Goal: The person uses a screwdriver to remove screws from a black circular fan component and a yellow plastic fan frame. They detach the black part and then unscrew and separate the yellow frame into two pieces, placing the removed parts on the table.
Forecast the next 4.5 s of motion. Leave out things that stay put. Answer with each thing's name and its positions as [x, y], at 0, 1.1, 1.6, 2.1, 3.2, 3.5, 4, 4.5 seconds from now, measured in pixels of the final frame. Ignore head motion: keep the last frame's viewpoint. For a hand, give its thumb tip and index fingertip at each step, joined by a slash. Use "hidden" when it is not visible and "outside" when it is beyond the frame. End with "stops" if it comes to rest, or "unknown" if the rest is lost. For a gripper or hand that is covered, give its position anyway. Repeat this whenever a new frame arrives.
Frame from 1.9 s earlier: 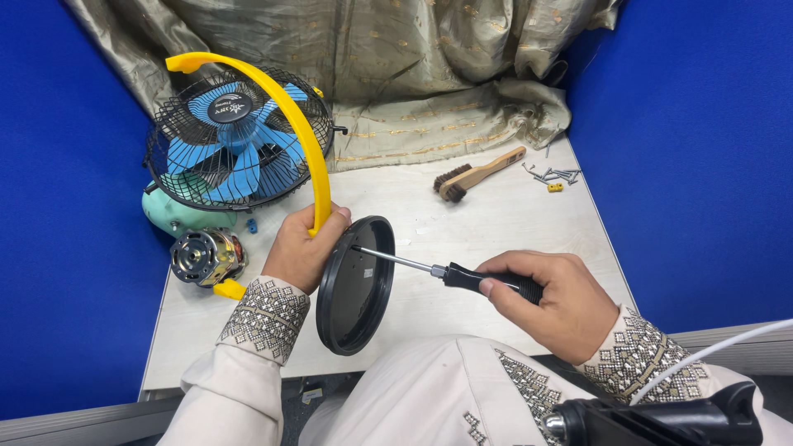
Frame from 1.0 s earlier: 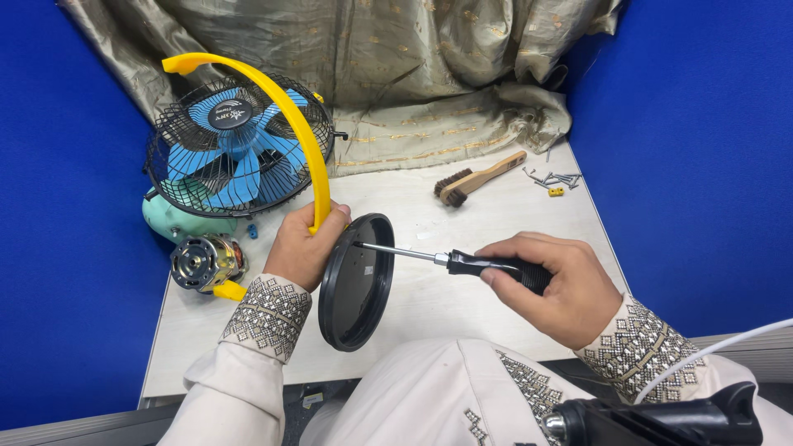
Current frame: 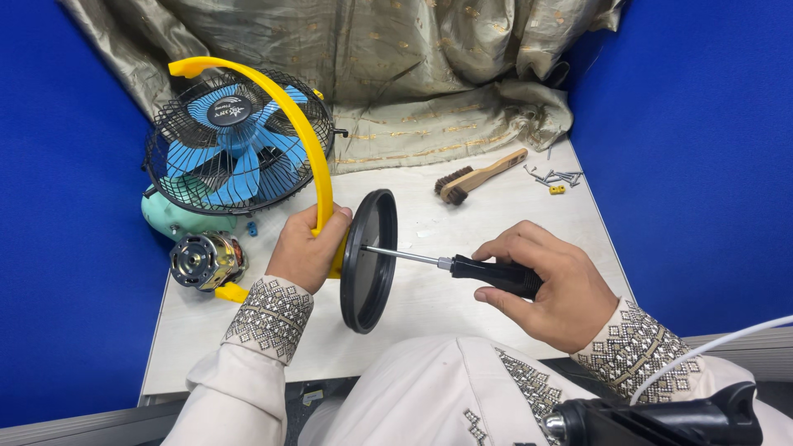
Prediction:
black-handled screwdriver: [455, 265] [455, 270] [501, 240] [432, 224] [435, 228] [437, 225] [434, 227] [431, 231]
yellow curved plastic fan frame: [322, 225] [324, 226] [331, 226] [367, 228] stops
black circular fan base: [369, 261] [371, 263] [379, 263] [413, 266] stops
left hand: [347, 212]/[350, 225] [348, 211]/[353, 226] [352, 209]/[360, 226] [390, 209]/[395, 230] stops
right hand: [479, 298]/[475, 260] [477, 299]/[463, 257] [465, 270]/[469, 263] [409, 247]/[408, 250] [413, 255]/[412, 252] [414, 252]/[412, 251] [415, 250]/[412, 255] [412, 250]/[408, 260]

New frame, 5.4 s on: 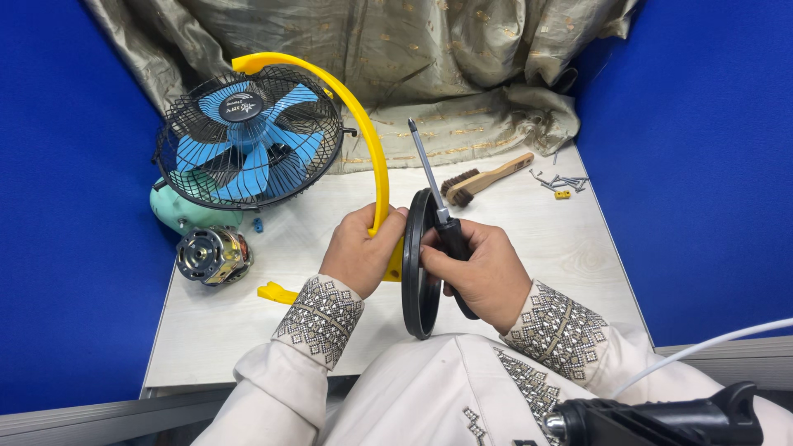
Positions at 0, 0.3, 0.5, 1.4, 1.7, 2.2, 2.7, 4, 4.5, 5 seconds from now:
black-handled screwdriver: [446, 224] [445, 228] [444, 227] [450, 225] [450, 225] [454, 223] [462, 222] [566, 227] [595, 224] [500, 263]
yellow curved plastic fan frame: [378, 227] [378, 227] [378, 227] [378, 227] [378, 227] [381, 228] [388, 245] [372, 250] stops
black circular fan base: [421, 264] [422, 264] [420, 265] [422, 263] [423, 265] [427, 267] [430, 265] [431, 255] [433, 256] [438, 253]
small dark screw: hidden hidden hidden hidden hidden hidden hidden [535, 231] [539, 222] [544, 212]
left hand: [401, 211]/[399, 229] [401, 212]/[399, 228] [401, 213]/[399, 229] [402, 213]/[400, 229] [402, 212]/[400, 230] [407, 213]/[407, 233] [428, 247]/[420, 234] [403, 254]/[379, 242] [404, 253]/[380, 242] [408, 249]/[384, 237]
right hand: [421, 254]/[421, 252] [424, 249]/[420, 256] [423, 251]/[421, 257] [427, 255]/[424, 254] [426, 258]/[425, 255] [431, 256]/[430, 252] [436, 252]/[441, 252] [539, 232]/[541, 236] [569, 232]/[579, 229] [484, 266]/[478, 269]

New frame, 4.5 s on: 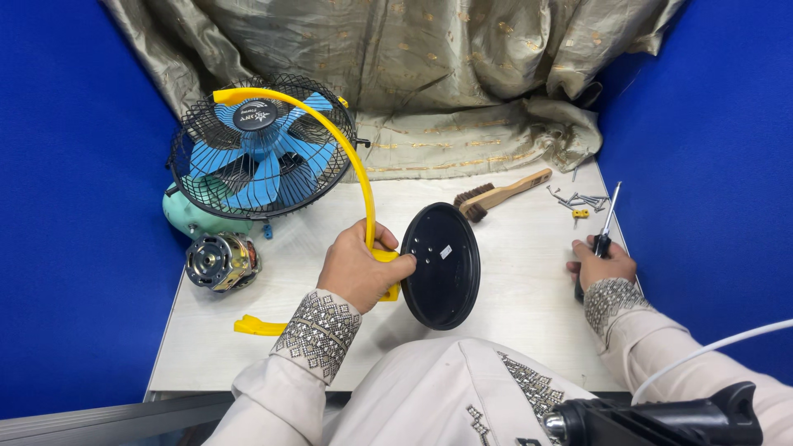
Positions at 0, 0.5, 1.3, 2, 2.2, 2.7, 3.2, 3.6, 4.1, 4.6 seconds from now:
black-handled screwdriver: [602, 239] [505, 275] [582, 254] [477, 277] [489, 265] [528, 241] [534, 254] [491, 291] [475, 247] [475, 245]
yellow curved plastic fan frame: [380, 256] [383, 254] [387, 265] [389, 266] [384, 267] [382, 271] [381, 269] [392, 265] [413, 265] [434, 262]
black circular fan base: [440, 266] [444, 264] [529, 256] [514, 254] [518, 245] [551, 222] [561, 223] stops
left hand: [411, 262]/[387, 250] [415, 258]/[392, 245] [422, 270]/[399, 256] [422, 270]/[400, 258] [417, 271]/[396, 259] [414, 275]/[394, 262] [417, 262]/[392, 259] [379, 207]/[398, 234] [398, 213]/[424, 229] [414, 233]/[426, 222]
right hand: [575, 246]/[585, 243] [490, 278]/[483, 280] [562, 269]/[571, 269] [469, 302]/[477, 271] [493, 282]/[492, 260] [533, 262]/[535, 239] [523, 272]/[532, 252] [494, 315]/[499, 291] [455, 281]/[453, 249] [459, 261]/[455, 255]

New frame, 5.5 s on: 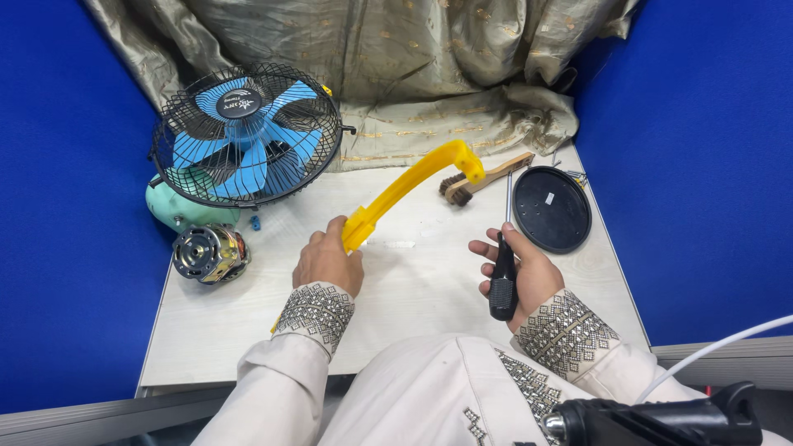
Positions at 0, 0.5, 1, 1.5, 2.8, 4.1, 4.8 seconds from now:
black-handled screwdriver: [506, 237] [523, 236] [528, 244] [508, 251] [461, 282] [444, 250] [422, 246]
yellow curved plastic fan frame: [357, 230] [336, 235] [319, 236] [326, 253] [381, 266] [404, 265] [402, 263]
left hand: [357, 257]/[342, 221] [328, 264]/[312, 231] [326, 260]/[300, 242] [340, 270]/[291, 265] [399, 281]/[369, 256] [405, 274]/[387, 256] [402, 272]/[385, 256]
right hand: [508, 226]/[489, 234] [504, 234]/[502, 238] [506, 253]/[516, 241] [491, 263]/[494, 249] [485, 318]/[473, 285] [449, 246]/[461, 229] [424, 236]/[440, 224]

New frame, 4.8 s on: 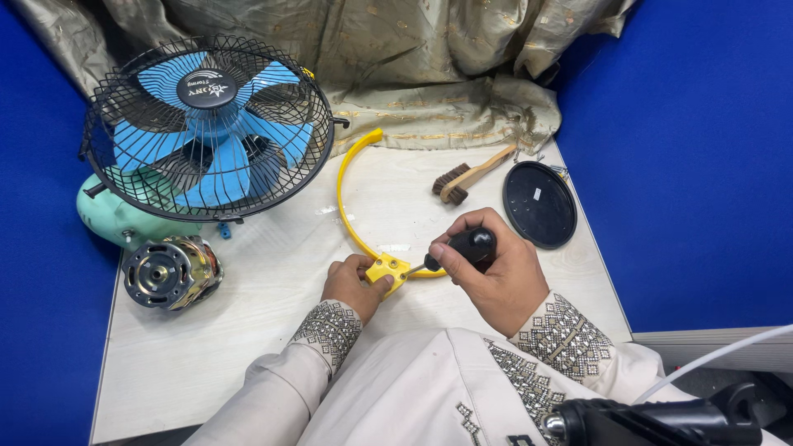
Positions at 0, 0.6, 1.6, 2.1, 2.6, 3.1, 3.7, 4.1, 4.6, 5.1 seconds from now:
black-handled screwdriver: [432, 261] [429, 257] [418, 253] [420, 252] [421, 254] [419, 257] [422, 258] stops
right hand: [437, 252]/[452, 237] [438, 233]/[451, 221] [435, 236]/[433, 191] [445, 232]/[432, 198] [435, 237]/[434, 205] [443, 239]/[439, 207] [436, 241]/[436, 207] [438, 240]/[434, 209] [450, 237]/[445, 200] [446, 237]/[440, 205]

